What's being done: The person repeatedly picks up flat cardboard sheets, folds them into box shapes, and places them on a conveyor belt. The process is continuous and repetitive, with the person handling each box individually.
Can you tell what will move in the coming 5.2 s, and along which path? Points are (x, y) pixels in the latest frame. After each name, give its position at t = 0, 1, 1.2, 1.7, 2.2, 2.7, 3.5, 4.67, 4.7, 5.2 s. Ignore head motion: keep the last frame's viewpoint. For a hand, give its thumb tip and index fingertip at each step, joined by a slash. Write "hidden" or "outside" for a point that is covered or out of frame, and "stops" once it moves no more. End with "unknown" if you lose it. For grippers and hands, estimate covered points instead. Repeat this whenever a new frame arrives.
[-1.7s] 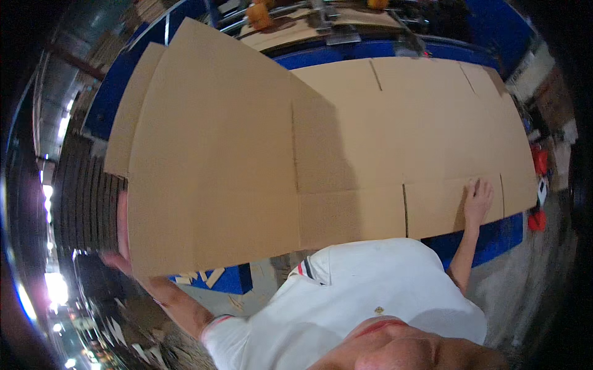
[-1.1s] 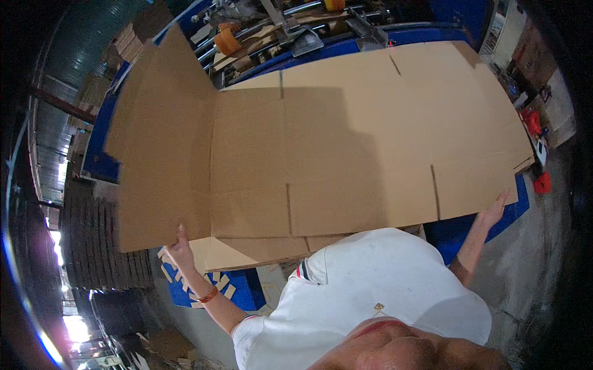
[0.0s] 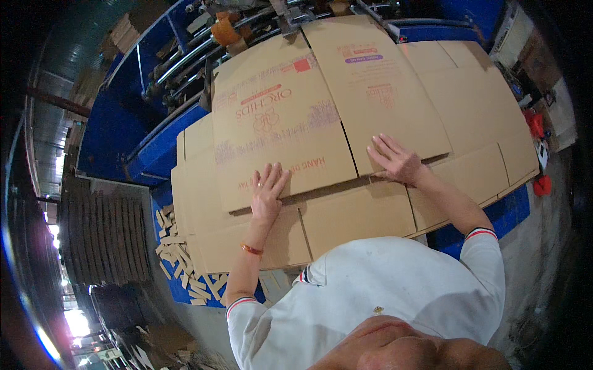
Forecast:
printed cardboard box blank: (324, 111) (266, 37) (266, 37) (266, 37) (266, 37) hidden hidden hidden hidden hidden
printed cardboard box blank: (357, 211) (300, 147) (301, 150) (280, 159) (279, 182) (342, 165) (330, 131) (271, 42) stops
printed cardboard box blank: hidden hidden hidden hidden hidden (241, 266) (241, 266) (314, 164) (313, 164) (299, 154)
small cardboard scrap strip: (181, 146) (173, 141) (151, 199) hidden hidden hidden hidden hidden hidden hidden
left hand: (275, 195)/(288, 170) (185, 148)/(178, 155) (150, 185)/(162, 184) (184, 191)/(178, 202) (105, 233)/(119, 211) (181, 251)/(167, 242) (285, 218)/(296, 197) (211, 157)/(197, 155) (198, 171)/(186, 172) (178, 208)/(171, 220)
right hand: (376, 174)/(373, 148) (374, 69)/(373, 54) (377, 68)/(376, 55) (371, 68)/(372, 57) (414, 130)/(419, 110) (517, 193)/(512, 187) (420, 171)/(423, 148) (370, 74)/(378, 54) (373, 74)/(380, 55) (371, 75)/(373, 58)

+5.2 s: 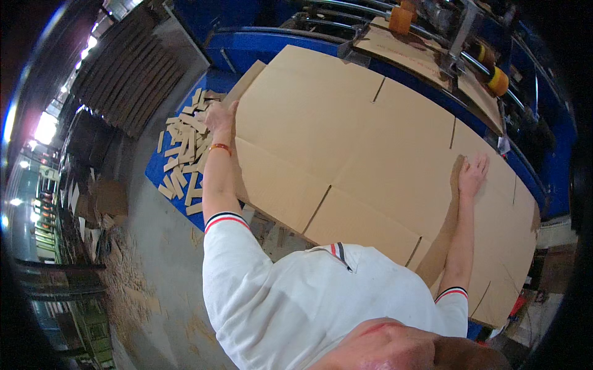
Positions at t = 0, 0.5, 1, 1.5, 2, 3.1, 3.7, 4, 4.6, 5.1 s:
printed cardboard box blank: (375, 157) (391, 177) (423, 188) (451, 177) (435, 156) (430, 92) (434, 66) (434, 66) (434, 66) hidden
printed cardboard box blank: hidden hidden (374, 235) (374, 235) (374, 235) (374, 235) (387, 165) (389, 157) (374, 161) (378, 168)
left hand: (236, 101)/(219, 105) (121, 156)/(159, 127) (226, 127)/(218, 114) (317, 164)/(331, 144) (337, 176)/(362, 171) (385, 99)/(392, 86) (256, 101)/(240, 109) (249, 90)/(231, 101) (259, 127)/(228, 123) (227, 160)/(210, 161)
right hand: (468, 159)/(479, 151) (462, 271)/(478, 269) (469, 333)/(470, 325) (481, 259)/(493, 252) (419, 235)/(432, 217) (462, 152)/(476, 142) (469, 152)/(484, 144) (469, 152)/(483, 145) (471, 188)/(484, 180) (480, 289)/(486, 296)

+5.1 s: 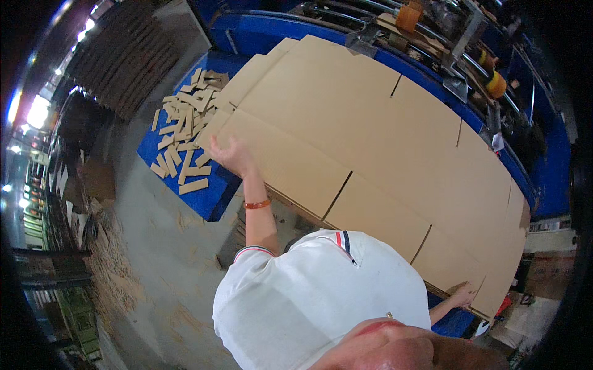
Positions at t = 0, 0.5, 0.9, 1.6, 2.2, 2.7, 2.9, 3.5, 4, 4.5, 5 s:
printed cardboard box blank: (380, 153) (398, 166) (411, 174) (441, 153) (430, 141) (445, 105) (446, 80) (439, 67) (439, 67) (439, 67) hidden
printed cardboard box blank: hidden hidden (385, 220) (385, 220) (385, 220) (385, 220) (385, 220) (372, 157) (391, 169) (424, 175) (471, 161)
left hand: (230, 134)/(212, 135) (233, 158)/(232, 149) (242, 96)/(233, 81) (334, 158)/(360, 147) (347, 154)/(375, 153) (376, 97)/(391, 91) (350, 90)/(350, 74) (241, 139)/(218, 138) (244, 163)/(238, 147) (251, 104)/(245, 95) (335, 157)/(356, 146)
right hand: (472, 281)/(477, 288) (471, 293)/(473, 299) (452, 324)/(451, 319) (461, 243)/(475, 234) (414, 215)/(427, 196) (452, 153)/(459, 139) (468, 141)/(484, 139) (462, 185)/(468, 179) (467, 304)/(468, 313) (464, 319)/(465, 314) (471, 238)/(481, 227)

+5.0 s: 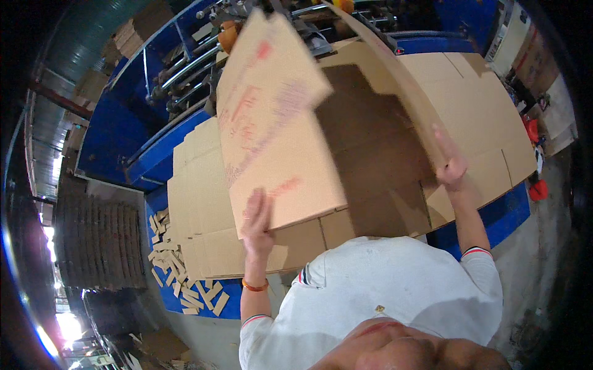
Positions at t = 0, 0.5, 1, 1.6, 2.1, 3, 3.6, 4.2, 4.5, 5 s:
printed cardboard box blank: (334, 129) (330, 115) (273, 65) (273, 65) (273, 65) (273, 65) hidden hidden hidden hidden
printed cardboard box blank: (357, 222) (357, 222) (357, 222) (313, 169) (315, 176) (334, 164) (334, 139) (318, 103) (304, 95) (274, 54)
printed cardboard box blank: hidden hidden hidden hidden hidden (340, 187) (340, 187) (340, 187) (340, 187) (296, 177)
left hand: (268, 218)/(269, 198) (277, 200)/(295, 178) (254, 154)/(250, 137) (192, 203)/(184, 210) (139, 225)/(145, 204) (191, 232)/(184, 230) (289, 227)/(302, 208) (273, 169)/(288, 149) (271, 139)/(283, 123) (190, 201)/(178, 214)
right hand: (437, 151)/(434, 133) (384, 170)/(376, 154) (380, 106)/(381, 89) (402, 129)/(402, 115) (427, 161)/(431, 144) (496, 196)/(507, 190) (405, 183)/(399, 170) (371, 137)/(359, 129) (366, 107)/(356, 98) (363, 80)/(369, 64)

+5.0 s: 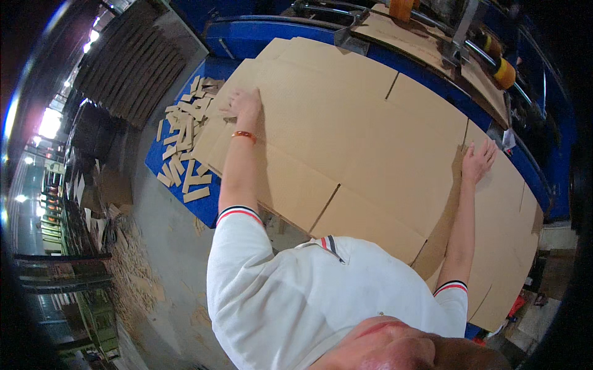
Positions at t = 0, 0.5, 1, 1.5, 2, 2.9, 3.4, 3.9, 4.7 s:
printed cardboard box blank: (375, 157) (381, 151) (396, 174) (406, 175) (419, 175) (433, 166) (420, 148) (430, 146) (427, 151)
left hand: (255, 88)/(235, 90) (249, 85)/(231, 86) (137, 153)/(184, 112) (219, 114)/(214, 105) (227, 125)/(224, 120) (314, 179)/(344, 171) (324, 56)/(323, 73) (316, 65)/(303, 77) (317, 68)/(305, 77)
right hand: (473, 143)/(488, 138) (473, 150)/(483, 142) (470, 260)/(483, 261) (461, 332)/(463, 326) (456, 315)/(465, 314) (416, 251)/(427, 229) (509, 190)/(495, 187) (508, 178)/(493, 177) (498, 177)/(497, 188)

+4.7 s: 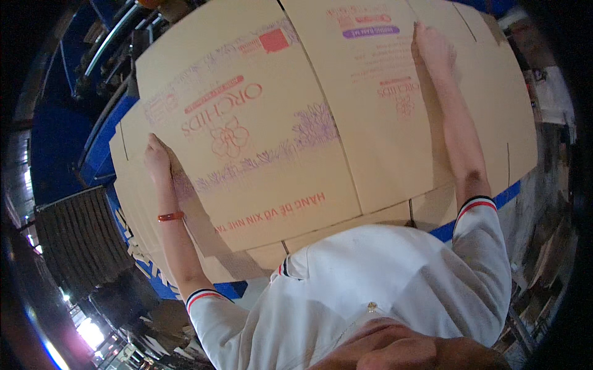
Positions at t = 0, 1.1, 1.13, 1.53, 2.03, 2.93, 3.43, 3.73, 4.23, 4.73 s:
printed cardboard box blank: (301, 120) (308, 130) (307, 120) (241, 22) (148, 24) (148, 24) (148, 24) hidden hidden hidden
printed cardboard box blank: (486, 111) (486, 111) (486, 111) (486, 111) (279, 135) (268, 129) (227, 250) (302, 289) (317, 162) (317, 241)
left hand: (152, 136)/(158, 145) (260, 203)/(235, 174) (258, 196)/(233, 168) (217, 102)/(194, 84) (133, 149)/(121, 158) (142, 187)/(136, 197) (118, 207)/(110, 214) (113, 338)/(109, 303) (157, 270)/(146, 260) (174, 247)/(168, 242)
right hand: (416, 26)/(424, 35) (407, 164)/(409, 133) (406, 156)/(407, 125) (372, 36)/(373, 10) (387, 23)/(386, 13) (400, 24)/(399, 18) (392, 33)/(391, 25) (433, 124)/(442, 103) (507, 179)/(503, 172) (482, 179)/(496, 165)

